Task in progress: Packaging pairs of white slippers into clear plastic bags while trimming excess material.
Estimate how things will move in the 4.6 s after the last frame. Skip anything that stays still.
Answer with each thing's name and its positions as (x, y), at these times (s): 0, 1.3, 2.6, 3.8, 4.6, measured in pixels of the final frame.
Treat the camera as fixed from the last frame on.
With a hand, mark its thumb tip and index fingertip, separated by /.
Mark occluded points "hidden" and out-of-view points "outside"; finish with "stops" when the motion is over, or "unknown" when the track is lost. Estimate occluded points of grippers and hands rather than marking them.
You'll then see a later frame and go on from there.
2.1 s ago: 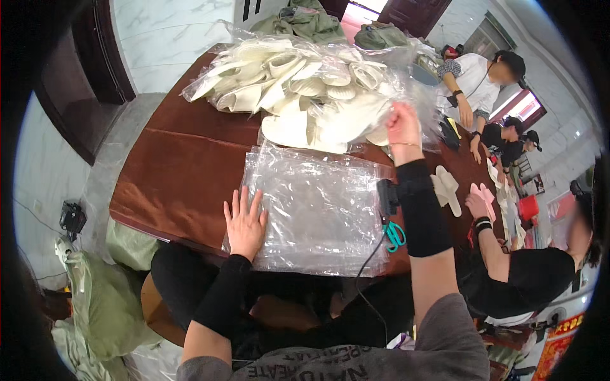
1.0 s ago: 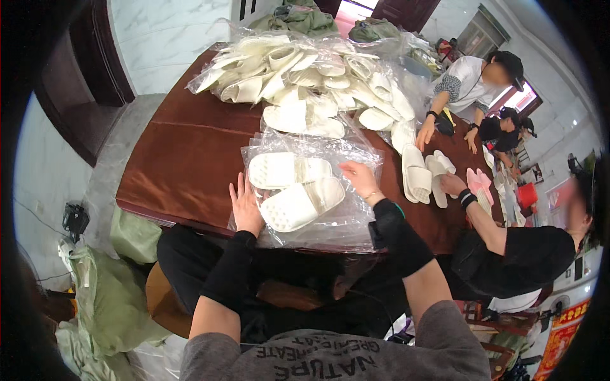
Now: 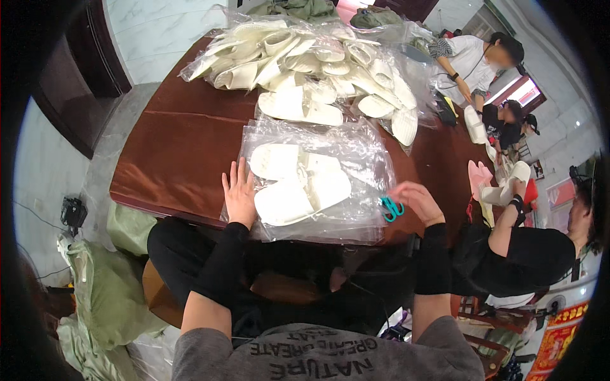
pair of white slippers with clear bag: (298, 184) (293, 187) (312, 178) (437, 163) (437, 163)
pair of white slippers with clear bag: (391, 116) (391, 116) (391, 116) (391, 116) (459, 138)
left hand: (261, 184)/(254, 164) (265, 185)/(254, 162) (263, 175)/(260, 156) (278, 183)/(266, 157) (275, 181)/(262, 157)
right hand: (401, 187)/(394, 188) (330, 203)/(333, 178) (342, 184)/(342, 171) (452, 175)/(455, 172) (478, 117)/(478, 111)

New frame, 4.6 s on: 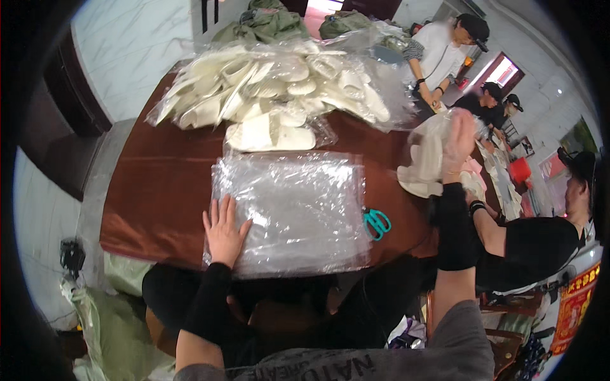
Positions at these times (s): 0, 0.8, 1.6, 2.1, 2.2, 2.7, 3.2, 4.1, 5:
pair of white slippers with clear bag: (435, 145) (290, 204) (292, 204) (291, 204) (293, 205) (274, 206) (270, 205) (325, 220) (405, 172)
left hand: (249, 221)/(231, 199) (249, 220)/(227, 200) (244, 220)/(225, 200) (241, 220)/(225, 200) (243, 221)/(227, 200) (240, 224)/(228, 201) (232, 226)/(225, 203) (236, 221)/(229, 202) (235, 218)/(229, 200)
right hand: (453, 118)/(453, 111) (328, 200)/(328, 203) (340, 185)/(353, 165) (367, 168)/(355, 169) (366, 175)/(352, 173) (304, 209)/(284, 193) (281, 208)/(273, 201) (343, 216)/(338, 217) (415, 365)/(419, 370)

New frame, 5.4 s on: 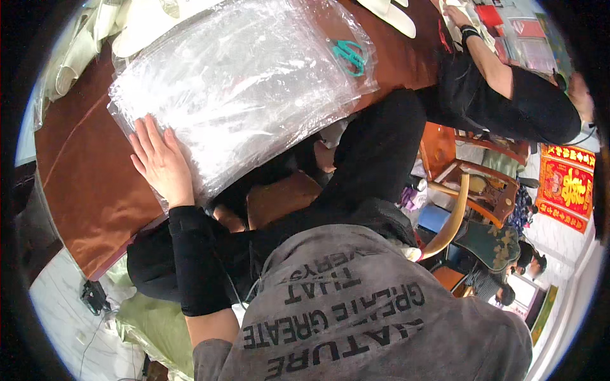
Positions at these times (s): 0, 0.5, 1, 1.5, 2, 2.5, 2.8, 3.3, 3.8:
pair of white slippers with clear bag: (162, 21) (162, 21) (162, 21) (162, 21) (162, 21) (162, 21) (162, 21) (152, 8) outside
right hand: (412, 249)/(414, 254) (399, 242)/(401, 245) (411, 215)/(412, 219) (441, 21)/(438, 25) (417, 16)/(417, 20) (440, 46)/(441, 49) outside outside unknown

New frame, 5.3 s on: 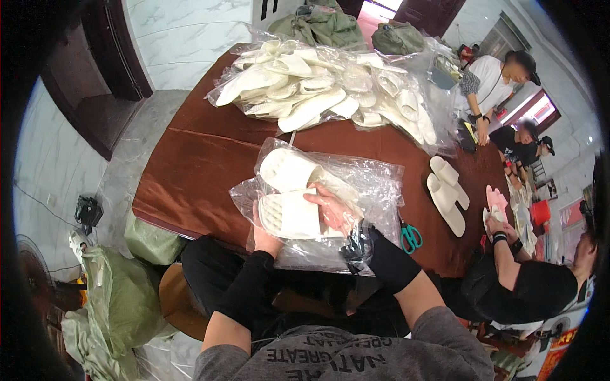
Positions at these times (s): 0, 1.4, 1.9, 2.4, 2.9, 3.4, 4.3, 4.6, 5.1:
pair of white slippers with clear bag: (301, 195) (335, 210) (338, 218) (438, 210) (379, 205) (450, 207) stops
pair of white slippers with clear bag: hidden hidden hidden hidden hidden hidden (363, 162) (310, 190) (310, 195)
left hand: (294, 216)/(287, 195) (261, 236)/(257, 231) (295, 208)/(292, 186) (297, 207)/(292, 186) (303, 211)/(294, 187) (307, 208)/(297, 184) (299, 210)/(288, 186) (289, 211)/(285, 193) (289, 209)/(287, 193)
right hand: (304, 198)/(300, 185) (330, 205)/(332, 202) (336, 207)/(337, 205) (446, 206)/(445, 206) (371, 202)/(373, 201) (445, 160)/(447, 157) (407, 65)/(396, 71) (413, 151)/(396, 152) (372, 195)/(381, 183)

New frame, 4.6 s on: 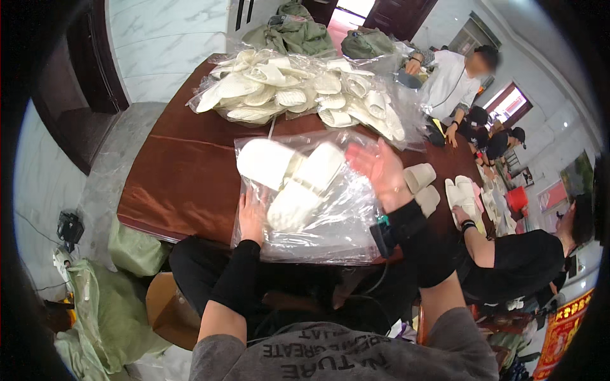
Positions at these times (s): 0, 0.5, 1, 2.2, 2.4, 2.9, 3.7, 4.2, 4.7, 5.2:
pair of white slippers with clear bag: (291, 179) (290, 189) (290, 189) (277, 198) (279, 195) (301, 204) (317, 212) (303, 209) (299, 213) (428, 188)
right hand: (381, 140)/(366, 143) (347, 186)/(354, 176) (372, 186)/(365, 183) (309, 201)/(307, 194) (316, 202)/(312, 187) (327, 207)/(320, 188) (344, 217)/(337, 193) (329, 206)/(321, 184) (328, 212)/(321, 190) (442, 197)/(443, 178)

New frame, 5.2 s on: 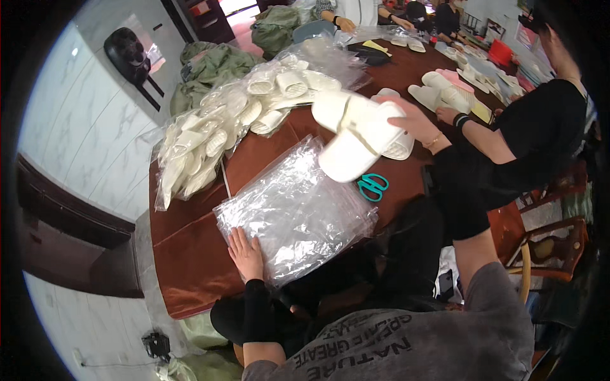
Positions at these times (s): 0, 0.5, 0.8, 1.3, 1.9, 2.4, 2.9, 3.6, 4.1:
pair of white slippers with clear bag: (360, 132) (317, 207) (312, 209) stops
teal-handled scissors: (372, 187) (372, 187) (372, 187) (364, 186) (371, 175) (314, 228) (312, 236) (363, 186) (362, 190)
thin strand of excess material: hidden hidden hidden hidden hidden (280, 226) (274, 229) (183, 293) hidden
left hand: (254, 239)/(238, 229) (258, 234)/(240, 224) (247, 239)/(232, 227) (272, 245)/(263, 230) (290, 239)/(290, 226) (276, 231)/(274, 230) (263, 226)/(260, 225) (182, 340)/(184, 338) (238, 365)/(236, 364)
right hand: (385, 127)/(373, 107) (345, 190)/(339, 175) (340, 192)/(335, 178) (372, 189)/(365, 176) (368, 177)/(372, 165) (321, 229)/(316, 214) (319, 242)/(306, 221) (358, 182)/(359, 172) (351, 180)/(351, 175)

